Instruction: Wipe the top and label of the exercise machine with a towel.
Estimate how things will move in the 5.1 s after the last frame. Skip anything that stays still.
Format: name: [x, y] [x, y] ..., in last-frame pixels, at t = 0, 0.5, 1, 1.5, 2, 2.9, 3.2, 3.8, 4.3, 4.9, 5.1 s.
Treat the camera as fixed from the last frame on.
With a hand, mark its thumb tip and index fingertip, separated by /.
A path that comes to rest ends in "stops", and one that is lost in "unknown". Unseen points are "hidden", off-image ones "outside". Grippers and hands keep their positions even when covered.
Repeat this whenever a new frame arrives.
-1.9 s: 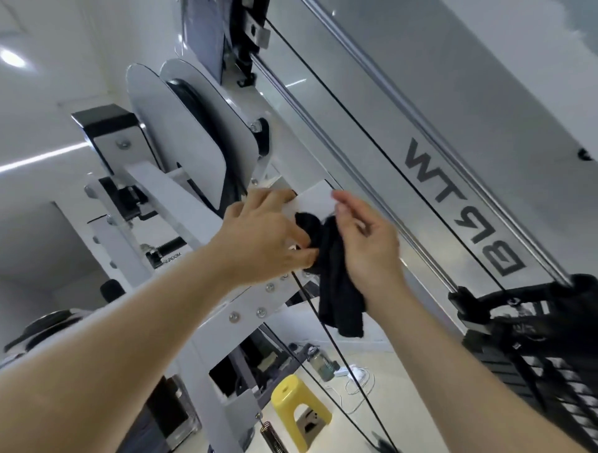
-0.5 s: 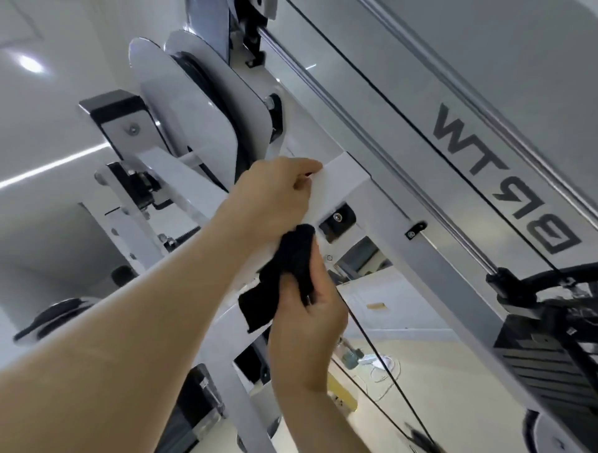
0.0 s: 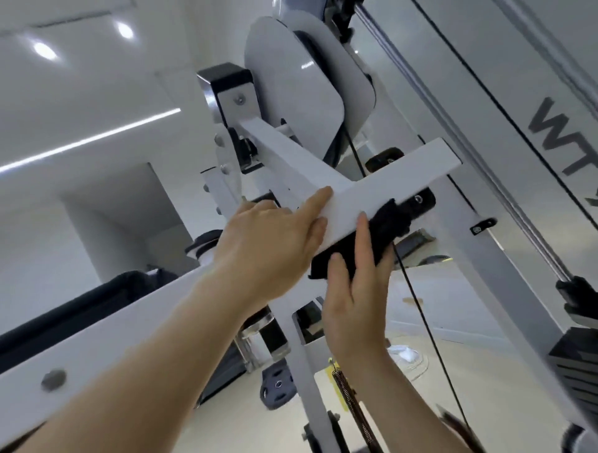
black towel: [372, 238] [335, 268] [265, 303] [188, 331] [141, 381] [86, 434] outside outside outside outside outside
left hand: [326, 214]/[325, 175] [315, 214]/[323, 181] [217, 256]/[198, 233] [140, 335]/[154, 274] [150, 376]/[115, 294] [65, 390]/[42, 331] outside outside outside outside outside
right hand: [336, 253]/[358, 211] [317, 281]/[329, 241] [268, 321]/[255, 278] [195, 338]/[179, 289] [154, 417]/[99, 338] [68, 394]/[94, 384] outside outside outside outside outside

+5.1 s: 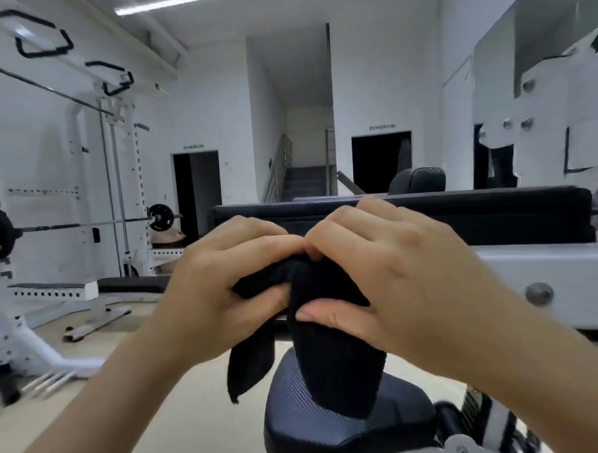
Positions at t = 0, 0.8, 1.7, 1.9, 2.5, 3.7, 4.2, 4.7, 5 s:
black towel: [318, 304] [326, 280] [282, 149] [284, 147] [278, 169] [378, 205] [422, 200] [499, 210] [518, 212]
left hand: [283, 272]/[310, 239] [263, 293]/[337, 265] [205, 192]/[224, 173] [241, 159]/[245, 146] [290, 169]/[302, 162] [377, 201]/[387, 195] [427, 207]/[429, 201] [501, 210]/[505, 206] [528, 209]/[525, 212]
right hand: [300, 295]/[315, 253] [351, 299]/[350, 270] [307, 133]/[322, 130] [298, 141]/[321, 151] [286, 166]/[287, 163] [362, 220]/[375, 211] [412, 196]/[418, 197] [478, 220]/[492, 213] [525, 203]/[550, 202]

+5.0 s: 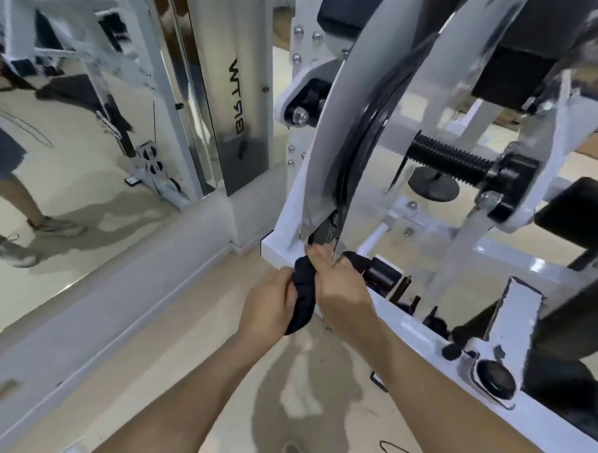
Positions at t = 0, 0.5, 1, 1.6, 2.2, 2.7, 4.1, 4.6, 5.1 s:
black towel: [303, 291] [422, 424] outside outside outside outside outside outside outside
left hand: [288, 282]/[294, 286] [402, 412]/[406, 419] outside outside outside outside outside outside outside
right hand: [326, 269]/[308, 246] [466, 416]/[441, 385] outside outside outside outside outside outside outside

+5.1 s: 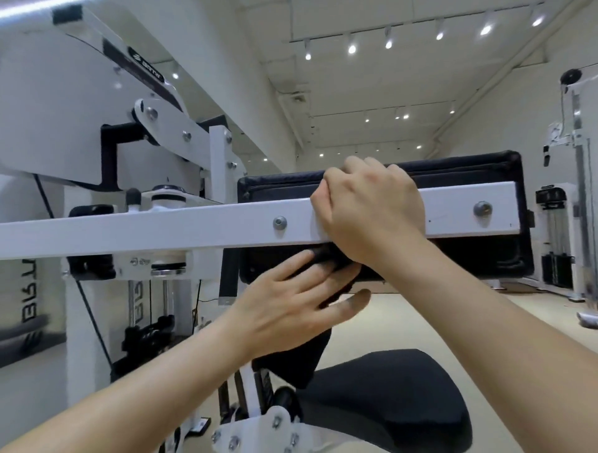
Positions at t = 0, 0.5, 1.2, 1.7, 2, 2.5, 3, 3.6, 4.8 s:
black towel: [304, 341] [247, 294] [264, 280] [191, 310] [167, 295] [130, 273] [86, 278] [8, 283] [31, 269]
left hand: [335, 285]/[357, 277] [233, 266]/[228, 259] [233, 271]/[215, 263] [166, 262]/[160, 258] unknown
right hand: [329, 180]/[343, 203] [330, 179]/[344, 200] [299, 220]/[302, 193] [272, 185]/[306, 196] [147, 247]/[189, 218] [122, 257]/[130, 211] [116, 227]/[145, 221] [39, 258]/[76, 217] [47, 270]/[52, 205]

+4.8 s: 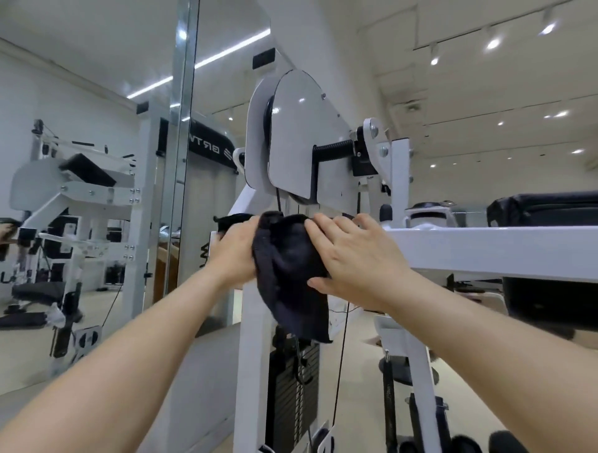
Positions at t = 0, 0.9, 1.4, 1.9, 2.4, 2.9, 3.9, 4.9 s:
black towel: [288, 271] [472, 279] outside outside outside outside [490, 240] [281, 229]
left hand: [272, 244]/[270, 229] [438, 276]/[458, 233] outside outside outside outside [471, 269]/[478, 206] [251, 238]/[262, 225]
right hand: [310, 275]/[312, 217] [536, 256]/[531, 252] outside outside outside outside [519, 250]/[515, 219] [279, 231]/[274, 216]

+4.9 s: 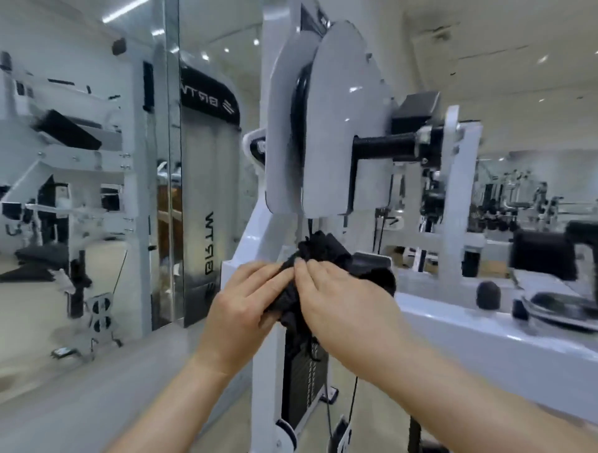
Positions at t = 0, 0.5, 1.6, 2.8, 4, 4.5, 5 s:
black towel: [313, 276] [244, 248] [201, 142] [273, 266] [246, 444] outside outside
left hand: [273, 287]/[286, 265] [208, 256]/[248, 238] [202, 135]/[200, 135] [248, 271]/[254, 272] outside outside outside
right hand: [314, 289]/[303, 254] [274, 263]/[251, 228] [238, 116]/[227, 108] [257, 271]/[258, 272] outside/[248, 452] outside outside

